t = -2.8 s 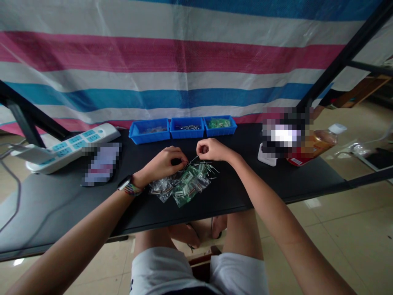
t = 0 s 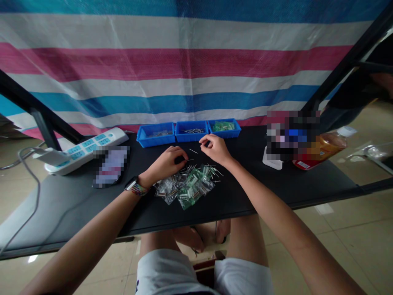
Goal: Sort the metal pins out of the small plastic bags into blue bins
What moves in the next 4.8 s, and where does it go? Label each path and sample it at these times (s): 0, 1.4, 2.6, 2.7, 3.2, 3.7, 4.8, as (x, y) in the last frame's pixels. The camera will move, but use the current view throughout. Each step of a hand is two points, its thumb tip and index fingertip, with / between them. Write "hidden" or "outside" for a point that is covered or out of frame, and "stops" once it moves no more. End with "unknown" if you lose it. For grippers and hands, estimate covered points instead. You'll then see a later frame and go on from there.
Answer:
left hand: (186, 162)/(188, 161) (187, 152)/(185, 152) (188, 163)/(193, 163) (188, 163)/(192, 161) (184, 162)/(190, 158) (184, 152)/(188, 146) (189, 152)/(181, 152)
right hand: (201, 147)/(198, 144) (190, 148)/(194, 150) (208, 133)/(205, 132) (210, 132)/(206, 132) (199, 146)/(195, 149) (189, 152)/(189, 148) (187, 153)/(188, 151)

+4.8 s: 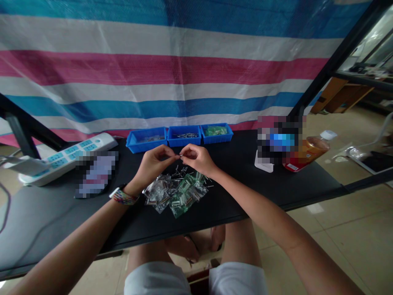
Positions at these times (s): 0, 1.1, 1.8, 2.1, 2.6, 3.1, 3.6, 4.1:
thin metal pin: (179, 156) (179, 153) (179, 156) (177, 154) (186, 136) hidden hidden hidden
left hand: (181, 157)/(173, 158) (175, 152)/(172, 160) (174, 155)/(172, 161) (173, 152)/(171, 160) (176, 159)/(177, 161) (177, 167)/(180, 168) (179, 172)/(180, 172) (175, 171)/(181, 170)
right hand: (180, 158)/(181, 157) (181, 154)/(185, 154) (181, 153)/(186, 151) (179, 158)/(184, 155) (192, 142)/(191, 140) (192, 147)/(190, 148) (189, 152)/(186, 153) (189, 153)/(186, 154)

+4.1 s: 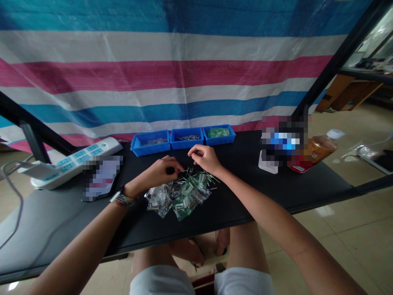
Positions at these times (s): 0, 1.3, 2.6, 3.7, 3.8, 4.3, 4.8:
thin metal pin: hidden (182, 158) (182, 155) (195, 139) (200, 136) hidden hidden
left hand: (178, 173)/(184, 172) (180, 157)/(177, 162) (180, 155)/(178, 164) (185, 169)/(189, 167) (187, 172)/(191, 169) (188, 173)/(192, 171) (185, 173)/(188, 171)
right hand: (192, 156)/(189, 156) (183, 158)/(187, 156) (184, 157)/(188, 156) (199, 138)/(202, 141) (204, 136)/(205, 139) (202, 141)/(200, 141) (194, 152)/(192, 155)

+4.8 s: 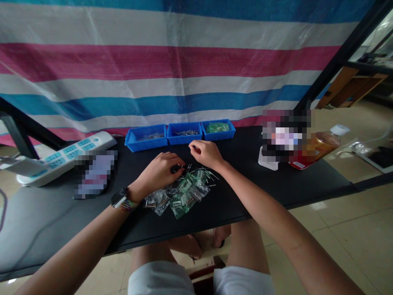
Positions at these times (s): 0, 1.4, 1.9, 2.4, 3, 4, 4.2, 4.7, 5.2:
left hand: (183, 169)/(186, 167) (178, 154)/(176, 155) (176, 152)/(174, 159) (178, 155)/(175, 156) (177, 155)/(175, 156) (169, 168)/(174, 165) (172, 167)/(174, 166) (178, 161)/(178, 160) (182, 160)/(177, 155)
right hand: (192, 148)/(190, 151) (185, 152)/(187, 152) (183, 152)/(188, 151) (183, 148)/(188, 151) (184, 147)/(188, 151) (198, 136)/(197, 131) (197, 141)/(193, 136) (183, 160)/(180, 159) (181, 160)/(180, 158)

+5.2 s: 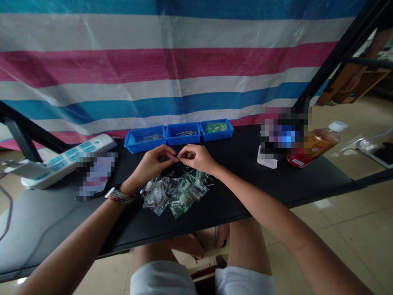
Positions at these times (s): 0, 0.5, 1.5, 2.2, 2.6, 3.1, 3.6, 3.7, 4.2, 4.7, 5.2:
thin metal pin: (178, 158) (177, 152) (178, 152) (180, 146) hidden hidden hidden hidden hidden hidden hidden
thin metal pin: hidden hidden hidden hidden hidden (187, 167) (187, 162) (185, 160) (182, 155) stops
left hand: (180, 160)/(176, 155) (175, 153)/(172, 154) (174, 154)/(171, 156) (173, 152)/(173, 158) (183, 168)/(188, 167) (181, 167)/(186, 168) (182, 167)/(182, 169) (182, 166)/(182, 167) (181, 160)/(177, 160) (176, 156)/(175, 160) (178, 156)/(175, 157)
right hand: (179, 160)/(178, 159) (180, 150)/(184, 156) (179, 149)/(184, 153) (185, 145)/(189, 145) (199, 138)/(196, 137) (192, 166)/(188, 166) (188, 161)/(189, 160) (186, 158)/(188, 158) (181, 148)/(187, 151) (183, 154)/(187, 151) (181, 150)/(186, 155)

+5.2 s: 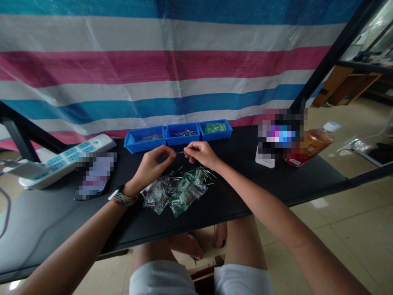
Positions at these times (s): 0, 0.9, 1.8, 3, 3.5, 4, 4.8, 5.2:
thin metal pin: (180, 152) (192, 138) hidden hidden hidden hidden hidden hidden
thin metal pin: hidden hidden (177, 155) (177, 150) (177, 150) (179, 151) (176, 152) (188, 134)
left hand: (178, 156)/(175, 157) (176, 160)/(176, 163) (175, 155)/(173, 158) (174, 153)/(172, 154) (172, 152)/(173, 157) (175, 154)/(173, 155) (172, 151)/(171, 158) (179, 164)/(182, 164)
right hand: (181, 150)/(186, 154) (194, 139)/(196, 140) (180, 158)/(180, 156) (181, 150)/(182, 146) (179, 151)/(183, 148) (180, 148)/(184, 149) (178, 153)/(184, 151) (193, 138)/(192, 136)

